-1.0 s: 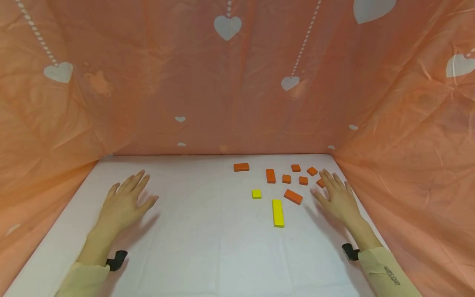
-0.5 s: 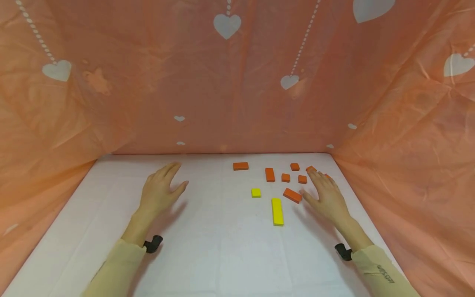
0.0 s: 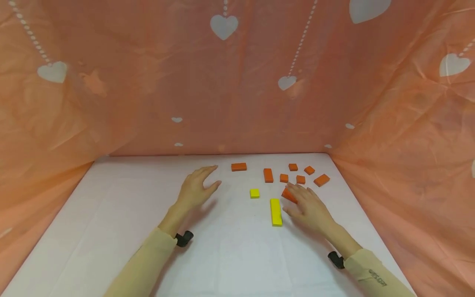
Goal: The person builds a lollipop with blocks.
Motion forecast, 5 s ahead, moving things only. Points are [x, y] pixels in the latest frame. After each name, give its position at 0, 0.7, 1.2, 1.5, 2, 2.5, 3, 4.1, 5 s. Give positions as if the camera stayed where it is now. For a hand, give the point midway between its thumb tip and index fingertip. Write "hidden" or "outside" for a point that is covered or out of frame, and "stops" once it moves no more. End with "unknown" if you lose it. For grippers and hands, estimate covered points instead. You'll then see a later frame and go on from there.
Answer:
small yellow square block: [255, 193] [255, 193] [255, 193] [255, 193] [252, 191] [232, 181] [215, 181] [215, 193] [217, 198]
long yellow block: [276, 212] [276, 212] [276, 212] [276, 211] [276, 211] [257, 207] [226, 215] [218, 218] [218, 218]
left hand: [216, 175] [245, 187] [251, 194] [252, 195] [249, 193] [229, 183] [211, 183] [212, 195] [213, 199]
right hand: [283, 198] [273, 213] [273, 215] [273, 216] [272, 215] [253, 211] [223, 219] [214, 226] unknown

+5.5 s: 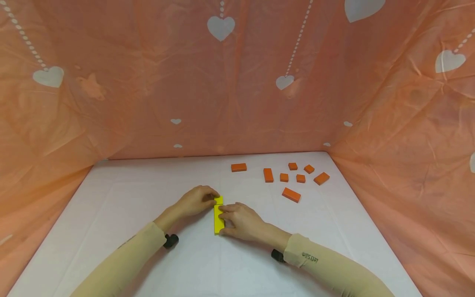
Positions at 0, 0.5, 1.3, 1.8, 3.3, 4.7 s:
left hand: [214, 201] [215, 202] [213, 208] [215, 215] stops
right hand: [217, 226] [218, 223] [218, 222] [218, 223] [257, 193] [294, 198]

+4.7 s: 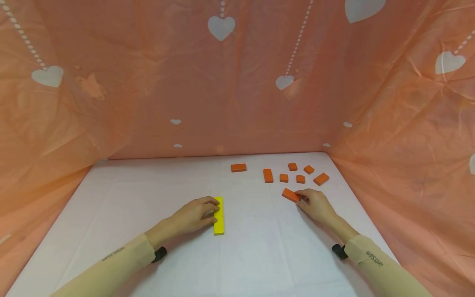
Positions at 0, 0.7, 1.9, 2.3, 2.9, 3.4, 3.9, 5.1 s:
orange rectangular block: [291, 196] [268, 184] [220, 193] stops
right hand: [294, 198] [272, 187] [222, 194] [221, 194] [220, 195] [224, 188] [255, 172] [281, 178]

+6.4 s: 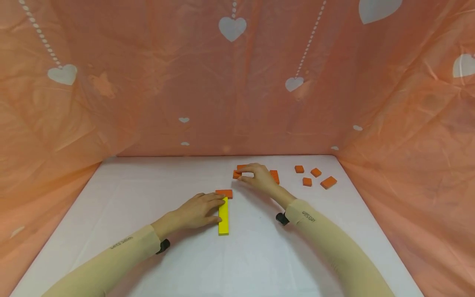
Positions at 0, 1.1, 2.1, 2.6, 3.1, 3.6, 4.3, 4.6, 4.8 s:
small orange square block: [237, 175] [220, 187] stops
right hand: [234, 176] [217, 186] [217, 186] [229, 176] [276, 168] [304, 177] [305, 182] stops

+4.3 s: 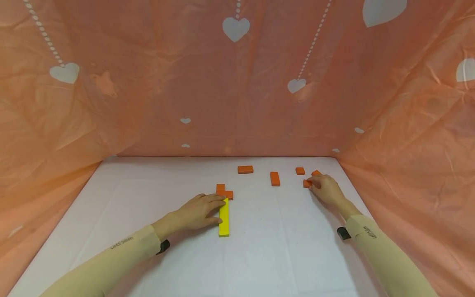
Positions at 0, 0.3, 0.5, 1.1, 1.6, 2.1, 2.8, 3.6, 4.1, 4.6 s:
small orange square block: [307, 184] [307, 185] [305, 183] [277, 174] [254, 177] [236, 184] [230, 187] stops
right hand: [306, 184] [305, 185] [303, 183] [276, 174] [252, 178] [233, 184] [228, 186] [227, 187] [227, 188] [231, 181]

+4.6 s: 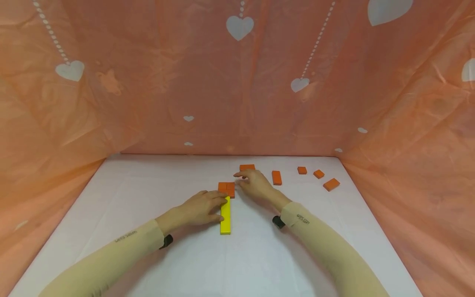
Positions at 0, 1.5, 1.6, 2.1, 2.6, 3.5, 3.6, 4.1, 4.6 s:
orange rectangular block: [277, 177] [277, 178] [277, 178] [272, 175] [241, 170] [213, 180] stops
right hand: [233, 180] [277, 179] [277, 179] [272, 176] [242, 170] [211, 180] stops

